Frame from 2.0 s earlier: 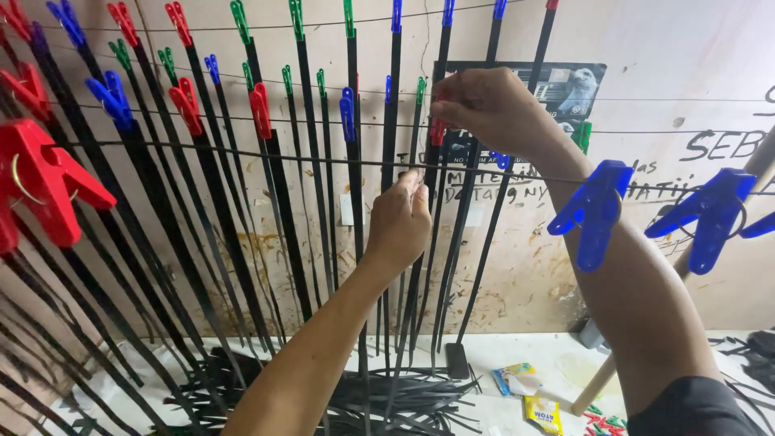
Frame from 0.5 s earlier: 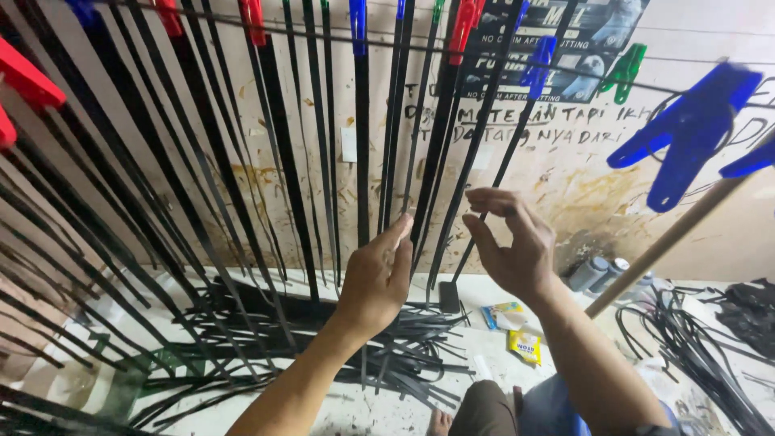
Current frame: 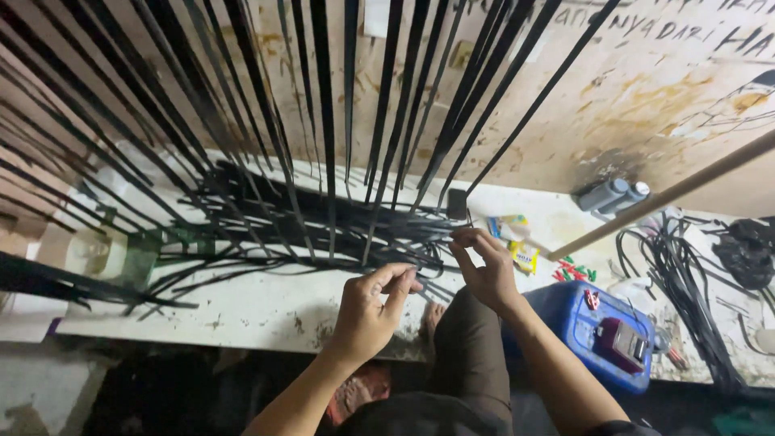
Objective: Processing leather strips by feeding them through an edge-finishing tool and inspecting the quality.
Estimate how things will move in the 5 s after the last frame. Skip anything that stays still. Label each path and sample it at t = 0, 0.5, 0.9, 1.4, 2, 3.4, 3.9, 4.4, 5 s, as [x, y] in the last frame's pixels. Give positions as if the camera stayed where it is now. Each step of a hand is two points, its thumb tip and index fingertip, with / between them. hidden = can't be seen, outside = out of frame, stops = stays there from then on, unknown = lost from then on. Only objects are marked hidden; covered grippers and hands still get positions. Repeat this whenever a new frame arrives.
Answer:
black leather strip: hidden hidden hidden [326, 328] [326, 328] [376, 321] [425, 327] [471, 345] [508, 359]
left hand: [411, 278]/[416, 276] [393, 307]/[395, 309] [415, 325]/[418, 329] [451, 366]/[452, 362] [459, 373]/[460, 377] [413, 333]/[412, 334] [451, 333]/[447, 324] [486, 351]/[484, 343] [490, 353]/[489, 345]
right hand: [452, 245]/[459, 250] [414, 307]/[413, 300] [400, 332]/[397, 308] [410, 352]/[403, 337] [404, 354]/[396, 336] [407, 328]/[404, 327] [452, 332]/[451, 330] [489, 345]/[487, 345] [496, 366]/[490, 370]

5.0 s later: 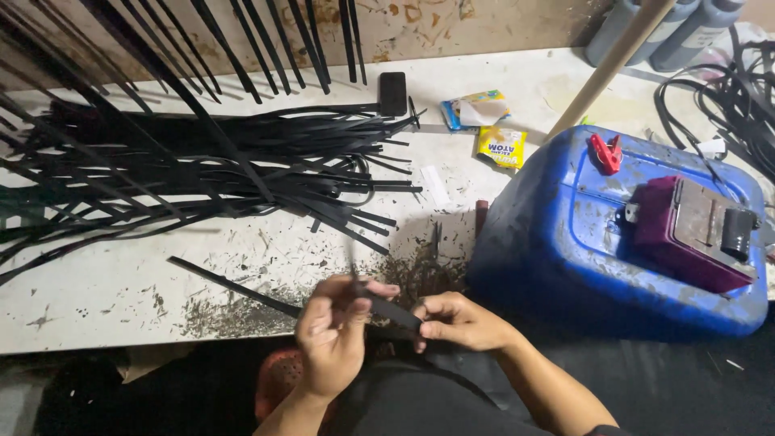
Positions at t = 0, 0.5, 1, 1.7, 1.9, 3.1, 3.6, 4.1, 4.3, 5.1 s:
black leather strip: [394, 315] [395, 314] [391, 291] [452, 275] [460, 277] outside outside outside outside outside
left hand: [365, 305]/[361, 286] [320, 307]/[350, 329] [403, 315]/[394, 307] [441, 299]/[429, 306] [398, 272]/[383, 283] [648, 226]/[638, 214] [714, 217]/[710, 213] [697, 209]/[707, 205] [696, 209]/[698, 206] [695, 210]/[695, 209]
right hand: [421, 332]/[417, 340] [438, 326]/[449, 333] [410, 305]/[415, 308] [446, 296]/[453, 305] [503, 302]/[505, 316] outside [772, 229]/[761, 231] [752, 223]/[752, 222] [749, 219]/[748, 221] [741, 221]/[743, 224]

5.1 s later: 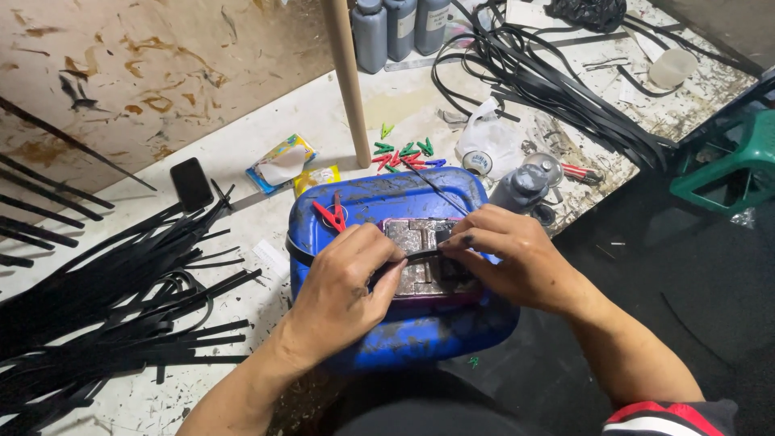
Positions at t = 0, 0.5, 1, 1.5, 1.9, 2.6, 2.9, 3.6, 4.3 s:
black leather strip: [423, 254] [449, 252] [451, 251] [465, 253] [468, 255] [468, 258] [470, 259] [464, 260] [477, 260]
left hand: [402, 263]/[399, 264] [424, 259]/[425, 266] [440, 252]/[438, 263] [432, 259]/[437, 267] [435, 263]/[436, 270] [432, 257]/[436, 268] [434, 262]/[433, 270] [440, 263]/[438, 274] [442, 263]/[443, 269]
right hand: [448, 249]/[449, 253] [475, 251]/[475, 255] [465, 252]/[467, 253] [502, 250]/[498, 256] [501, 253]/[507, 264] [501, 254]/[498, 260] [502, 258]/[502, 266] [489, 257]/[485, 263] [506, 265]/[509, 266]

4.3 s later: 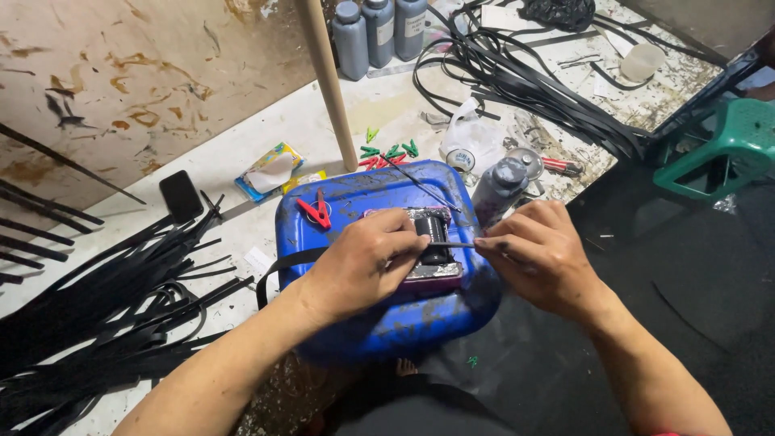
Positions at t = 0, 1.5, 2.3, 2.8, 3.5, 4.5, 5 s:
black leather strip: [451, 245] [441, 244] [443, 245] [434, 248] [449, 244] [438, 245] [439, 248]
right hand: [479, 248]/[481, 248] [455, 242]/[458, 244] [462, 248]/[467, 249] [441, 247]/[449, 248] [478, 248]/[483, 248] [445, 245]/[453, 248] [451, 248]/[459, 251]

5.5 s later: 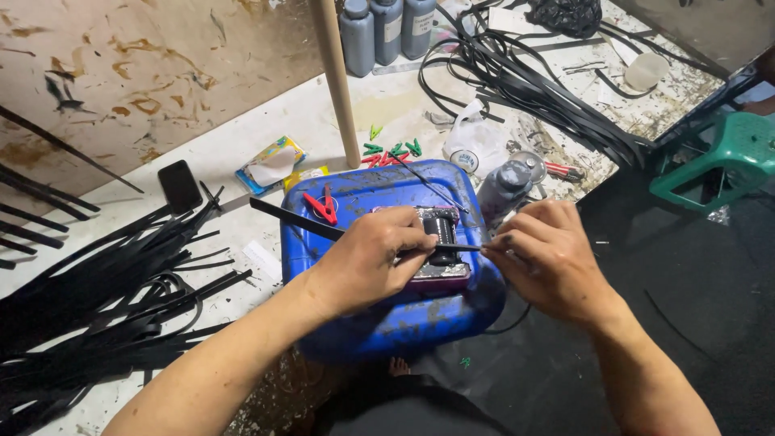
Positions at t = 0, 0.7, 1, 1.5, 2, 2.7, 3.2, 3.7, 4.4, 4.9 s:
black leather strip: [459, 247] [444, 248] [455, 248] [448, 246] [457, 248] [464, 248] [498, 249] [513, 247] stops
left hand: [427, 248]/[430, 253] [429, 248]/[431, 255] [430, 249]/[432, 255] [431, 248]/[434, 256] [431, 246]/[437, 252] [423, 244]/[421, 254] [448, 251]/[450, 251] [452, 243]/[455, 246] [463, 240]/[482, 234] [472, 241]/[485, 234]
right hand: [487, 248]/[497, 250] [452, 246]/[458, 250] [474, 249]/[478, 250] [455, 246]/[462, 250] [473, 245]/[486, 253] [493, 246]/[493, 251] [525, 247]/[532, 254] [563, 240]/[565, 255] [561, 241]/[572, 261] [562, 248]/[574, 271]

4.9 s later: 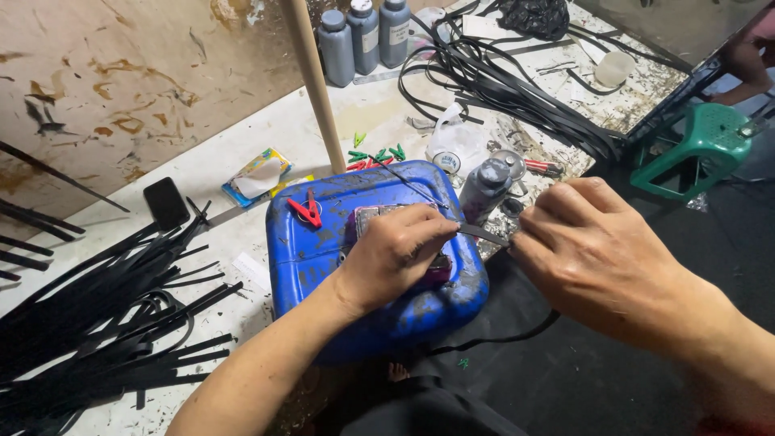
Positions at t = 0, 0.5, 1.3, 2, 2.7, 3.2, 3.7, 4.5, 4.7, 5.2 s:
black leather strip: [487, 236] [517, 247] [440, 431] outside outside outside outside outside outside outside
left hand: [447, 235]/[459, 227] [459, 245]/[478, 239] outside outside outside outside outside outside outside outside
right hand: [529, 234]/[542, 256] [552, 245]/[579, 272] [475, 435]/outside outside outside outside outside outside outside outside

